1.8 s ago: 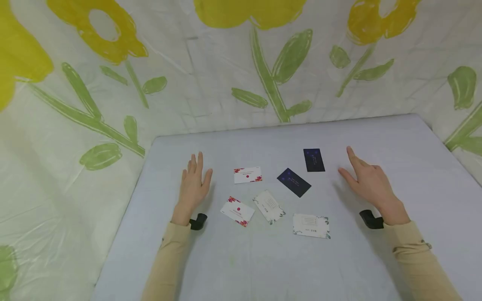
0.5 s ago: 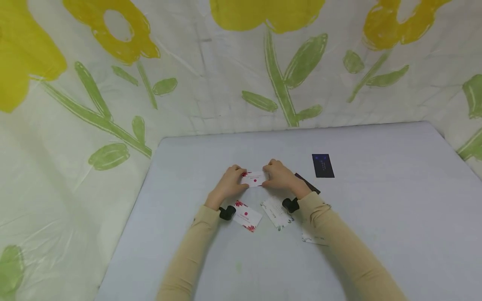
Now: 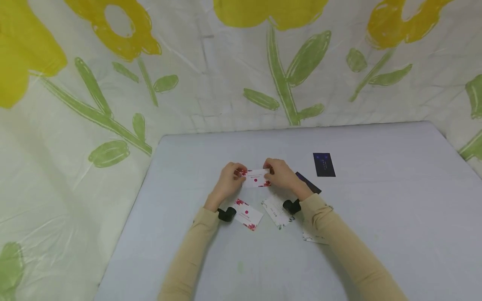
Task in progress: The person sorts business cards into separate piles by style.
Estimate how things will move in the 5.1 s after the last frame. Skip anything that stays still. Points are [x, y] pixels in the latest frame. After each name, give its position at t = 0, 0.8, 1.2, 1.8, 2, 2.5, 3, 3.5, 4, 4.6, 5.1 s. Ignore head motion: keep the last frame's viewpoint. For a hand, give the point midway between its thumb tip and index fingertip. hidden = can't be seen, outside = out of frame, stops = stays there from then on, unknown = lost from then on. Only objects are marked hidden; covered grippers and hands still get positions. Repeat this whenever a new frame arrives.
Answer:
white business card with red flowers: [246, 215] [246, 215] [246, 215] [245, 214] [245, 215] [245, 214] [249, 188] [252, 183] stops
left hand: [243, 174] [237, 179] [235, 180] [238, 208] [238, 209] [236, 209] [235, 182] [238, 176] [239, 178] [271, 163] [300, 178]
right hand: [261, 173] [258, 179] [254, 183] [249, 217] [250, 217] [250, 218] [252, 182] [256, 177] [257, 179] [287, 154] [310, 189]

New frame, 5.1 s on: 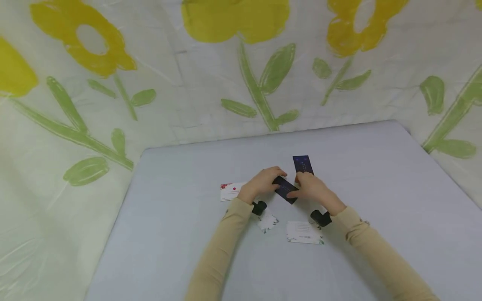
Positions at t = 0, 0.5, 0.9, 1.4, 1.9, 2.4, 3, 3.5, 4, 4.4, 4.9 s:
dark blue business card: [286, 190] [284, 189] [276, 184] [266, 185] [266, 184] [268, 184] [277, 175] stops
dark blue business card: [303, 166] [303, 166] [303, 166] [303, 166] [303, 166] [303, 166] [304, 166] [306, 166] [303, 170] [292, 167] [269, 180]
left hand: [280, 181] [277, 186] [267, 178] [256, 180] [256, 181] [258, 182] [297, 153] [305, 167] [295, 164] [282, 159] [257, 173]
right hand: [290, 191] [288, 194] [284, 179] [274, 179] [273, 181] [274, 182] [305, 163] [302, 169] [303, 174] [297, 161] [276, 173]

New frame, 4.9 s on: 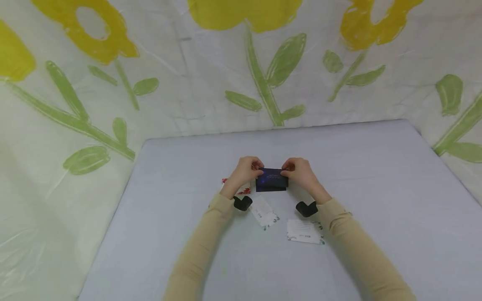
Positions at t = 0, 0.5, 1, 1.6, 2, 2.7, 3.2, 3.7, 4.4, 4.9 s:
white business card with green leaves: [264, 212] [264, 212] [264, 212] [263, 213] [263, 213] [263, 204] [300, 177] [306, 180] stops
left hand: [260, 170] [256, 177] [256, 176] [260, 202] [257, 208] [254, 199] [285, 171] [293, 175] [293, 175] [295, 219]
right hand: [279, 170] [274, 176] [274, 176] [268, 214] [264, 221] [269, 202] [307, 170] [313, 174] [313, 174] [312, 225]

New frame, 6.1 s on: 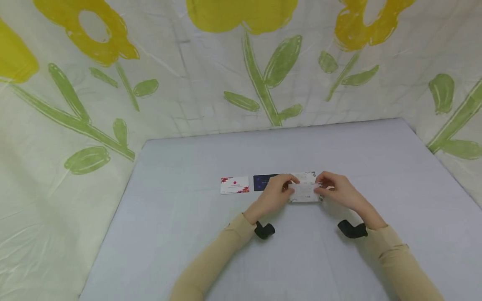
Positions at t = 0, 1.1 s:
white business card with green leaves: [305, 192] [302, 179]
left hand: [293, 187] [288, 174]
right hand: [312, 188] [310, 174]

